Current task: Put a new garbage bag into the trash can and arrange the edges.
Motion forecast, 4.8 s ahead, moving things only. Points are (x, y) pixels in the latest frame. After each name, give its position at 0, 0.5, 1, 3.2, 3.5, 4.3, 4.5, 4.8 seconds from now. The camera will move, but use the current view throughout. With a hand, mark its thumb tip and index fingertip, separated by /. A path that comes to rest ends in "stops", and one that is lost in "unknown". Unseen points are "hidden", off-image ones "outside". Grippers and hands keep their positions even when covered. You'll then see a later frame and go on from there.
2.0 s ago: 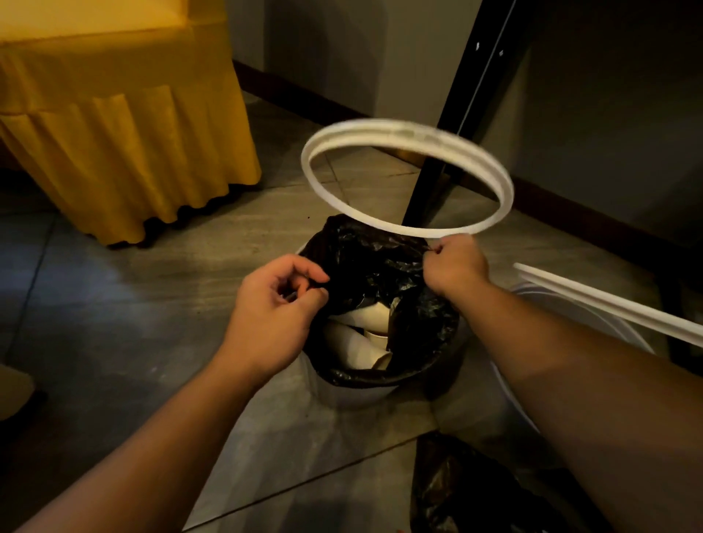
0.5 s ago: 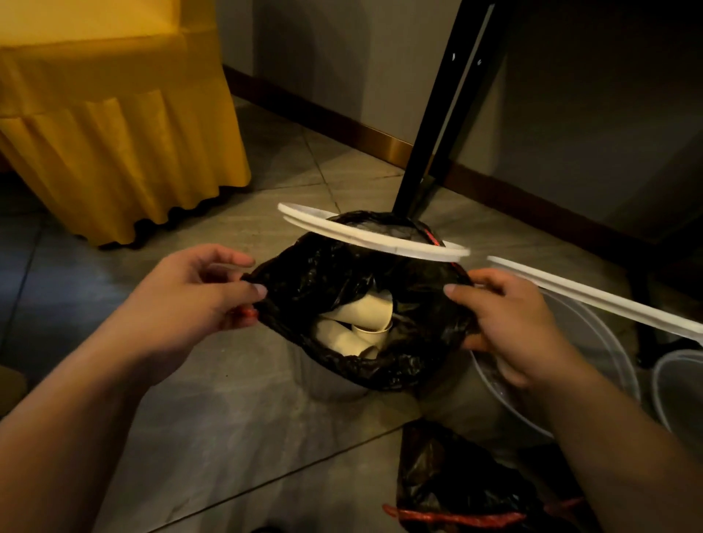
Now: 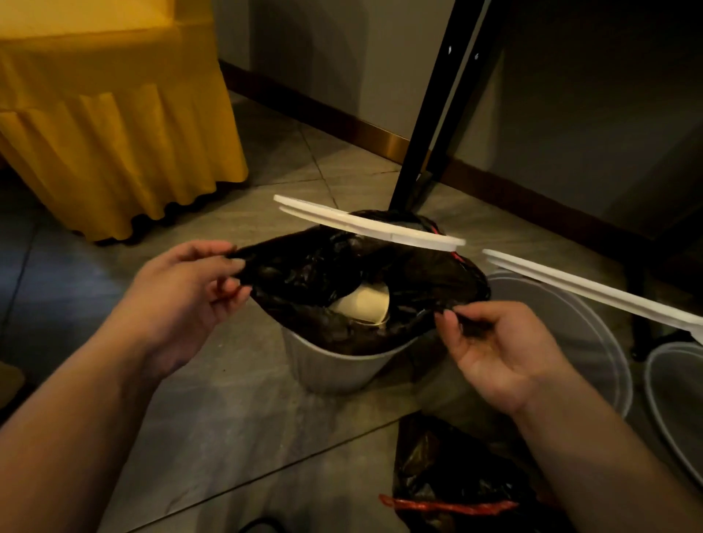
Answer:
filled black garbage bag with red drawstring: (360, 288) (348, 298) (356, 309) (324, 313) (315, 314) (339, 311) (343, 311) (381, 339)
left hand: (245, 270)/(236, 249) (242, 293)/(228, 270) (316, 274)/(315, 259) unknown
right hand: (447, 318)/(439, 303) (420, 265)/(431, 252) (411, 284)/(406, 279) (335, 257)/(335, 297) (321, 286)/(335, 271) (492, 274)/(502, 288) (503, 254)/(517, 279) (453, 216)/(443, 239)

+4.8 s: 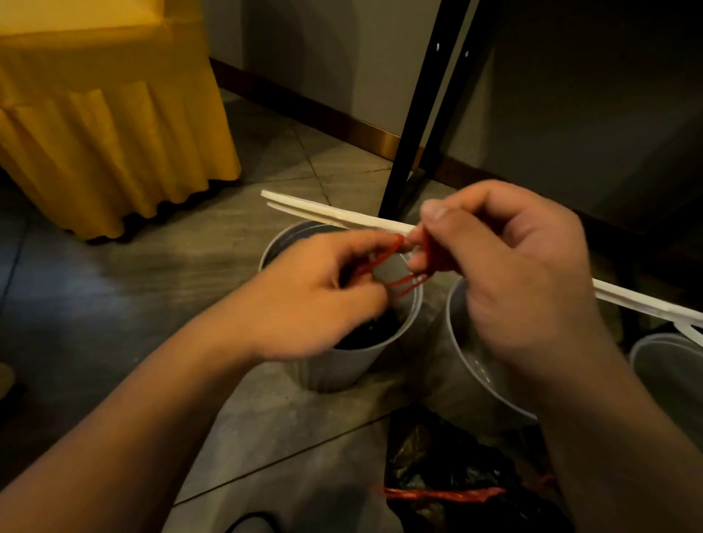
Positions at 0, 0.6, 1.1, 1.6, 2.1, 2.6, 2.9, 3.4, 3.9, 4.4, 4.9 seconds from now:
filled black garbage bag with red drawstring: (362, 327) (337, 317) (324, 310) (325, 330) (332, 322) (336, 314) (335, 310) (328, 317) (330, 326) (333, 309) (333, 306)
left hand: (391, 290)/(427, 252) (344, 250)/(355, 283) (326, 237)/(336, 254) (340, 302)/(341, 291) (332, 309)/(329, 292) (323, 289)/(319, 268) (319, 288)/(309, 278) (317, 282)/(323, 266) (326, 300)/(332, 290) (312, 284)/(315, 268) (256, 279)/(266, 273)
right hand: (430, 205)/(421, 228) (361, 280)/(359, 264) (361, 324)/(364, 323) (340, 293)/(347, 263) (346, 272)/(360, 272) (364, 275)/(362, 257) (378, 272)/(382, 260) (327, 283)/(324, 268) (327, 275)/(323, 260) (362, 282)/(361, 257) (462, 299)/(463, 296)

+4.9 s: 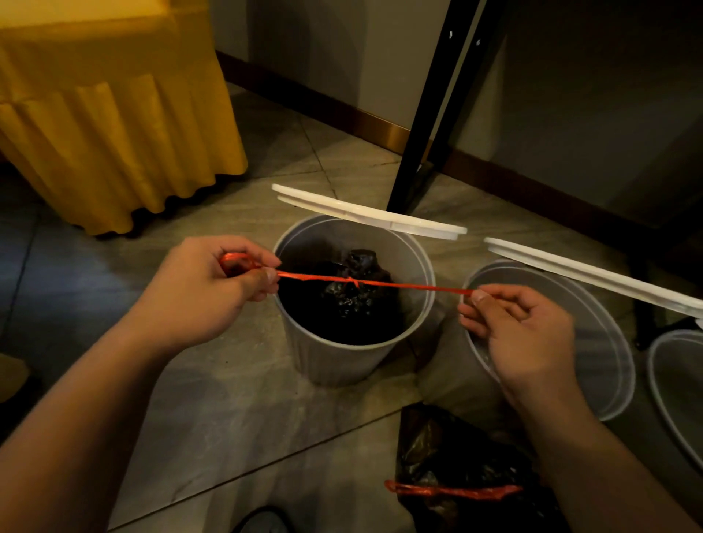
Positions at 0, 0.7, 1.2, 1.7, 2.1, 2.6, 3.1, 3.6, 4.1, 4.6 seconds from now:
filled black garbage bag with red drawstring: (346, 302) (355, 302) (367, 299) (370, 288) (373, 238) (350, 313) (326, 391) (304, 443) hidden hidden
left hand: (268, 275)/(278, 268) (325, 294)/(316, 259) (360, 282)/(356, 282) (359, 247)/(365, 241) (347, 187)/(350, 179) unknown
right hand: (478, 295)/(479, 291) (502, 316)/(501, 319) (459, 418)/(451, 418) (364, 337)/(358, 353) (375, 321)/(368, 334) unknown

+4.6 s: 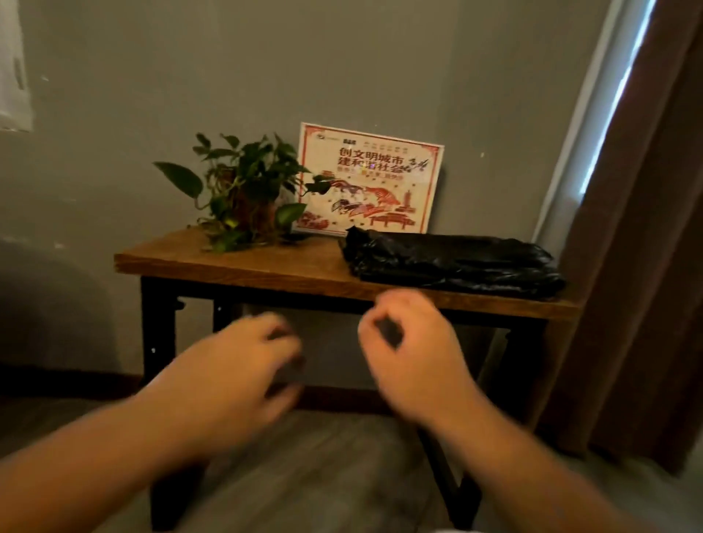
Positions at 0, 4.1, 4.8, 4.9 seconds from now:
empty black garbage bag with red drawstring: (453, 253) hidden outside outside

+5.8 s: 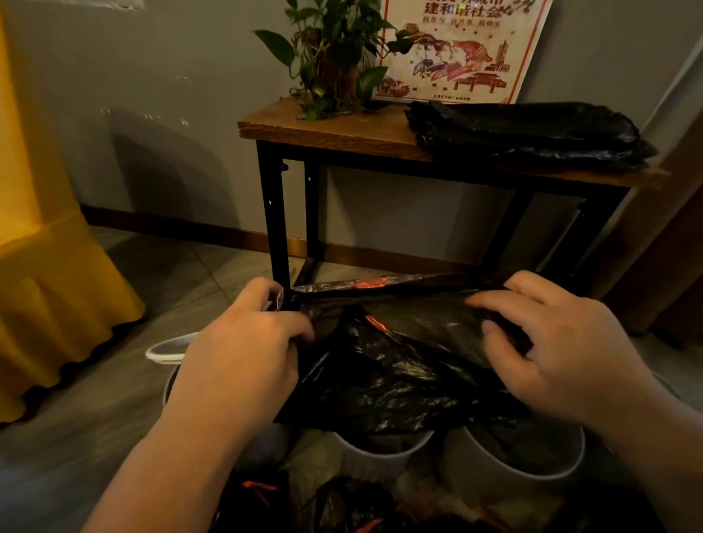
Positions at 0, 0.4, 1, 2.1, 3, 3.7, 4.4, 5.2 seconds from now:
empty black garbage bag with red drawstring: (395, 357) (393, 356) (416, 361) (422, 366) (431, 361) (416, 373) (396, 404) (234, 428)
left hand: (293, 356)/(317, 341) (303, 385)/(306, 313) (329, 367)/(345, 353) (324, 377)/(331, 341) (335, 374)/(340, 379) (312, 387)/(311, 363) (281, 400)/(311, 363) (192, 439)/(193, 403)
right hand: (482, 331)/(466, 316) (480, 367)/(466, 328) (523, 345)/(521, 337) (514, 359)/(515, 352) (525, 369)/(513, 362) (519, 387)/(519, 377) (506, 391)/(506, 386) (277, 405)/(274, 387)

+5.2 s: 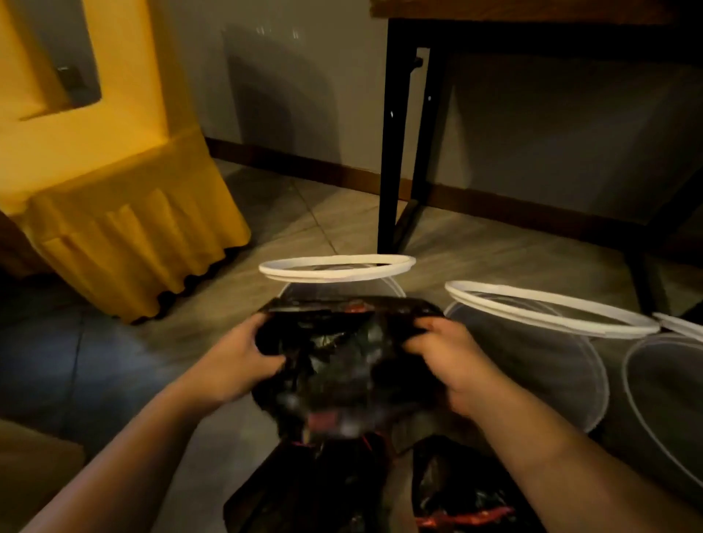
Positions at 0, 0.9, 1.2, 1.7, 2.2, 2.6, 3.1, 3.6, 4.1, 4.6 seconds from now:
empty black garbage bag with red drawstring: (346, 363) (341, 324) (350, 324) (361, 333) (354, 333) (352, 322) (347, 324) (343, 328) (339, 324) (332, 332)
left hand: (303, 365)/(304, 326) (309, 318)/(320, 300) (329, 312)/(325, 295) (319, 332)/(327, 301) (315, 326)/(313, 296) (333, 327)/(320, 304) (312, 337)/(316, 309) (292, 370)/(279, 329) (270, 339)/(266, 322) (270, 306)/(270, 296)
right hand: (395, 347)/(390, 326) (366, 322)/(361, 311) (374, 315)/(371, 296) (408, 314)/(396, 299) (393, 325)/(405, 281) (385, 313)/(395, 313) (380, 318)/(390, 303) (403, 350)/(421, 324) (397, 358)/(406, 316) (389, 340)/(397, 325)

